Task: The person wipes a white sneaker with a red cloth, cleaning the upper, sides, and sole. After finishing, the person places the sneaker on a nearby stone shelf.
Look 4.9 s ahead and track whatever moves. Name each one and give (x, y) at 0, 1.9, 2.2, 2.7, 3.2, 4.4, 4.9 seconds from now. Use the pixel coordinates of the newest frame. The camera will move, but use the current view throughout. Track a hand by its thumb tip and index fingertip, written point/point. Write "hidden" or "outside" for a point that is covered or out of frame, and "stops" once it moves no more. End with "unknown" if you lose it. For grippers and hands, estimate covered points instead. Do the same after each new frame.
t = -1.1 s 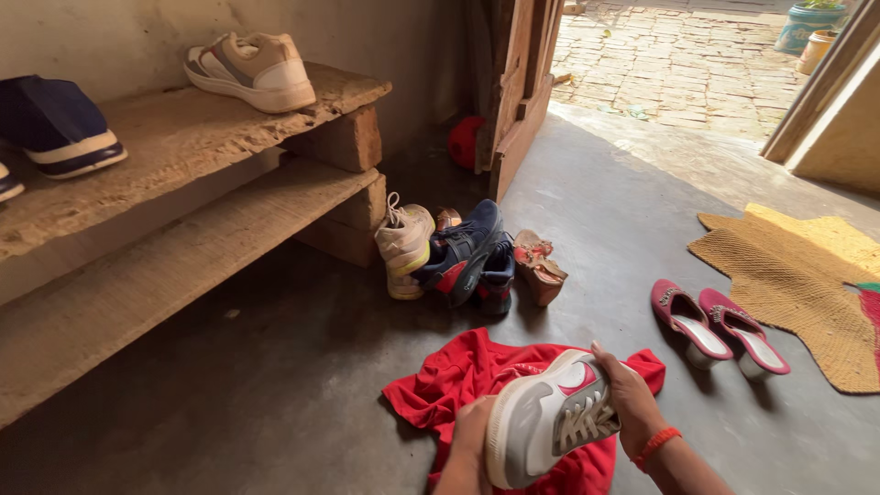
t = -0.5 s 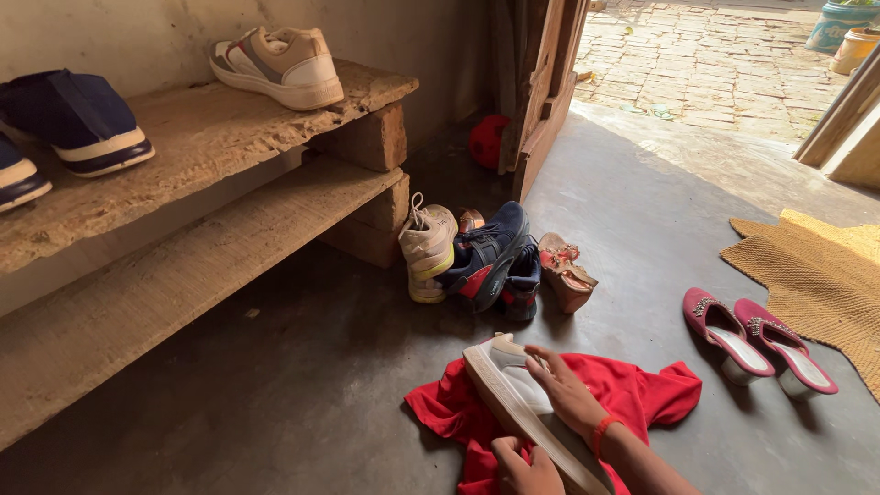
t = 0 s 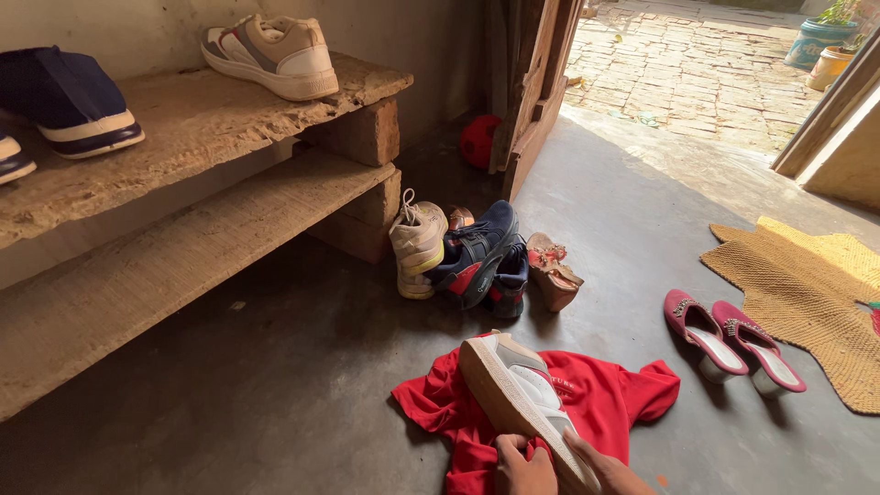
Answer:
white and grey sneaker: (527, 406) (545, 416) (551, 419) (572, 424) (576, 413) (571, 425) (561, 433)
red t-shirt cloth: (571, 406) (579, 402) (580, 405) (523, 434) (520, 428) (606, 407) (609, 423)
left hand: (537, 449)/(525, 442) (508, 457)/(496, 452) (511, 470)/(495, 460) outside/(522, 480) (569, 494)/(545, 457) (550, 468)/(545, 447) (615, 485)/(629, 464)
right hand: (574, 429)/(556, 447) (607, 454)/(584, 469) (609, 459)/(585, 472) (639, 469)/(627, 486) (648, 447)/(636, 470) (641, 452)/(623, 465) (665, 441)/(627, 452)

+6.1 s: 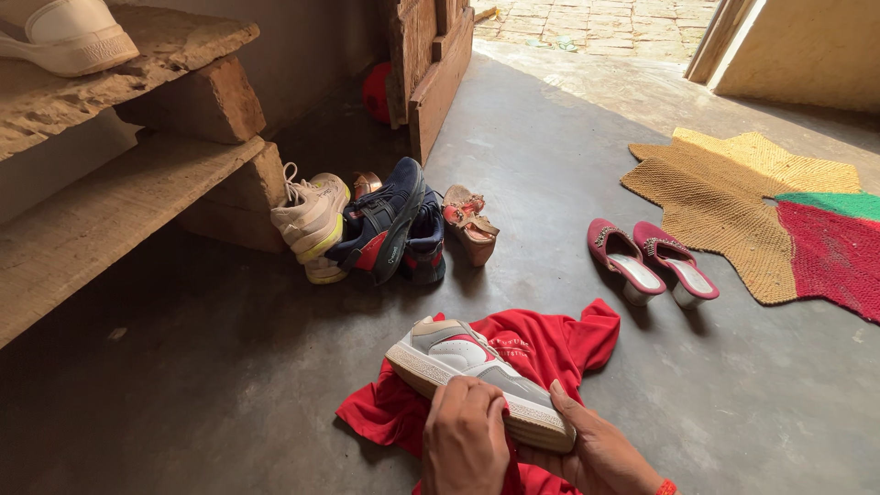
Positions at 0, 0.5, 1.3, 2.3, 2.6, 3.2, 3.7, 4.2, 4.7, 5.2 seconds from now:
white and grey sneaker: (478, 381) (475, 375) (474, 376) (469, 361) stops
red t-shirt cloth: (509, 374) (507, 389) (506, 411) (494, 367) (504, 362) (511, 399) (523, 404) (514, 404) (523, 403) (516, 395)
left hand: (502, 399)/(498, 395) (501, 394)/(498, 385) (491, 391)/(487, 385) (531, 391)/(535, 382) (504, 383)/(504, 368) (504, 391)/(499, 355) (519, 393)/(530, 371) (513, 374)/(518, 363) (522, 379)/(525, 363) (530, 385)/(531, 366)
right hand: (560, 384)/(517, 399) (554, 376)/(523, 391) (547, 392)/(521, 387) (548, 366)/(535, 367) (543, 371)/(531, 368) (535, 365)/(525, 366) stops

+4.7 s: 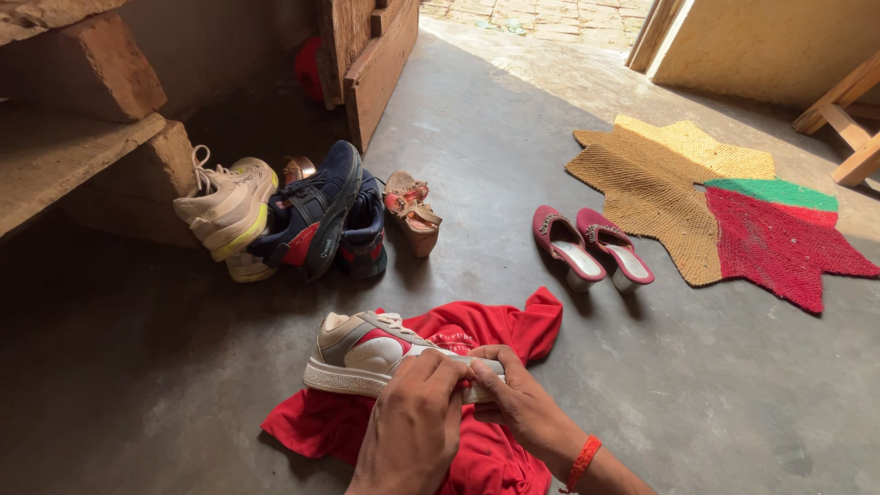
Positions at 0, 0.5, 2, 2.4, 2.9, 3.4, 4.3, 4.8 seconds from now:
white and grey sneaker: (403, 357) (402, 359) (395, 356) (404, 367) (403, 367) (401, 366) (389, 371) (389, 371)
red t-shirt cloth: (461, 412) (454, 403) (447, 397) (440, 411) (436, 415) (432, 416) (443, 394) (444, 396)
left hand: (459, 386)/(464, 368) (469, 392)/(470, 370) (474, 379)/(462, 351) (416, 354)/(412, 339) (409, 354)/(413, 343) (400, 348)/(403, 339) (447, 376)/(453, 360) (440, 389)/(449, 360)
right hand: (480, 360)/(470, 359) (481, 363)/(468, 363) (482, 362)/(468, 361) (481, 370)/(468, 364) (479, 367)/(465, 367) (480, 369)/(466, 370) (454, 413)/(452, 359) (452, 416)/(451, 361)

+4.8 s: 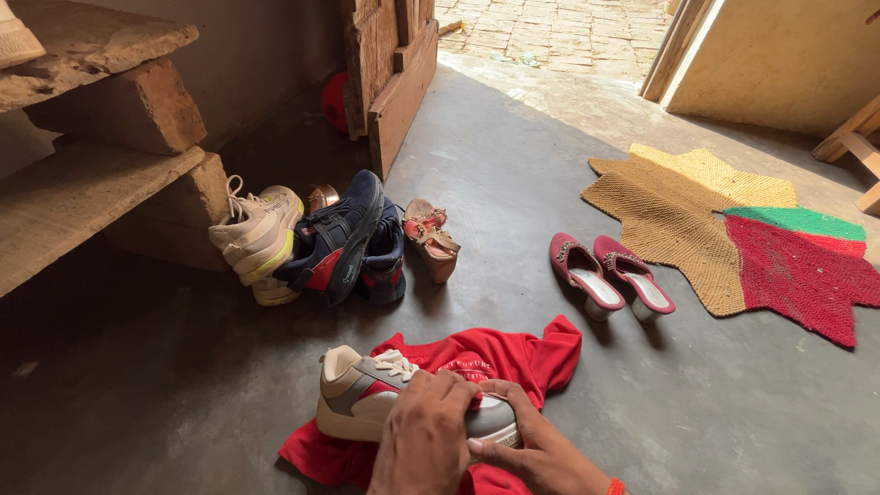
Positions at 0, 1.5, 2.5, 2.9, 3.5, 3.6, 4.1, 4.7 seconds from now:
white and grey sneaker: (413, 400) (424, 387) (428, 386) stops
red t-shirt cloth: (467, 426) (464, 450) (466, 450) (447, 453) (446, 452) (462, 453) (445, 452) (449, 450)
left hand: (463, 419)/(473, 390) (450, 416)/(463, 396) (477, 421)/(484, 402) (425, 400)/(426, 394) (424, 393)/(426, 390) (456, 412)/(458, 403) (432, 405)/(428, 398) (435, 403)/(436, 395)
right hand: (475, 448)/(473, 390) (502, 404)/(490, 397) (508, 394)/(495, 399) stops

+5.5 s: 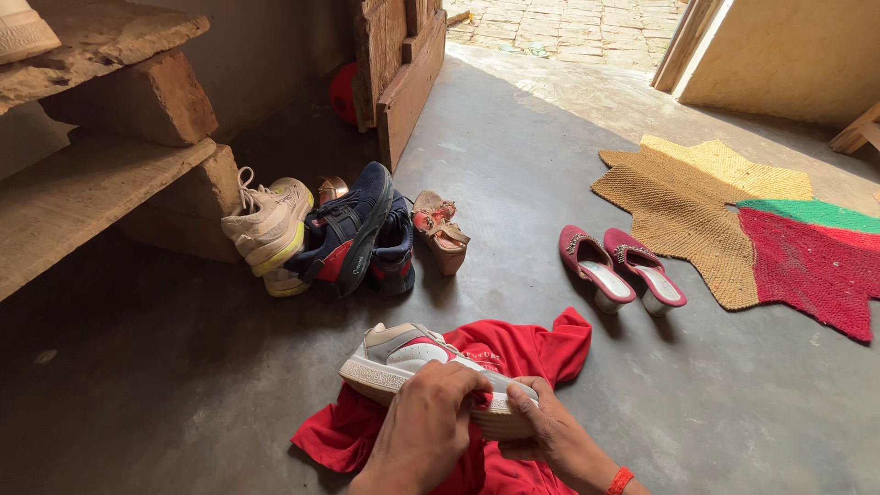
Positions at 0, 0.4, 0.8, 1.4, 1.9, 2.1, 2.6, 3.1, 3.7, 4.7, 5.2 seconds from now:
red t-shirt cloth: (474, 440) (465, 439) (455, 439) (459, 437) (459, 445) (471, 447) (458, 451) (459, 455) (470, 457) (472, 450) (470, 450)
left hand: (466, 399)/(482, 389) (449, 392)/(466, 386) (434, 385)/(441, 386) (445, 373)/(444, 366) (446, 373)/(444, 361) (466, 384)/(470, 373) (442, 377)/(453, 363) (448, 379)/(457, 361) (465, 400)/(482, 384) (470, 399)/(484, 384) (465, 390)/(480, 377)
right hand: (517, 383)/(508, 390) (517, 386)/(504, 387) (516, 385)/(507, 390) (510, 393)/(504, 389) (503, 406)/(498, 390) (501, 408)/(497, 389) (497, 412)/(497, 391) (491, 420)/(497, 392) (491, 420)/(495, 393) (500, 407)/(497, 396) (501, 408)/(498, 396)

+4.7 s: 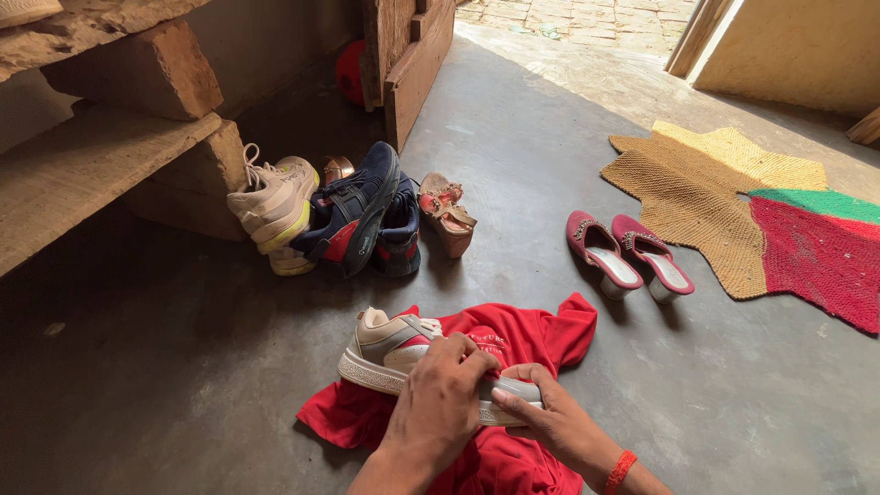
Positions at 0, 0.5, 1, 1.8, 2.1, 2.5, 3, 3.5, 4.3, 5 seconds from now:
red t-shirt cloth: (477, 432) (475, 431) (464, 429) (472, 431) (459, 429) (455, 427) (463, 430) (472, 430) (457, 429) (460, 427)
left hand: (476, 381)/(491, 366) (471, 372)/(487, 360) (455, 359)/(465, 348) (478, 367)/(479, 353) (456, 353)/(455, 344) (441, 349)/(442, 338) (464, 359)/(465, 350) (474, 368)/(481, 359) (441, 347)/(445, 341) (446, 362)/(452, 352)

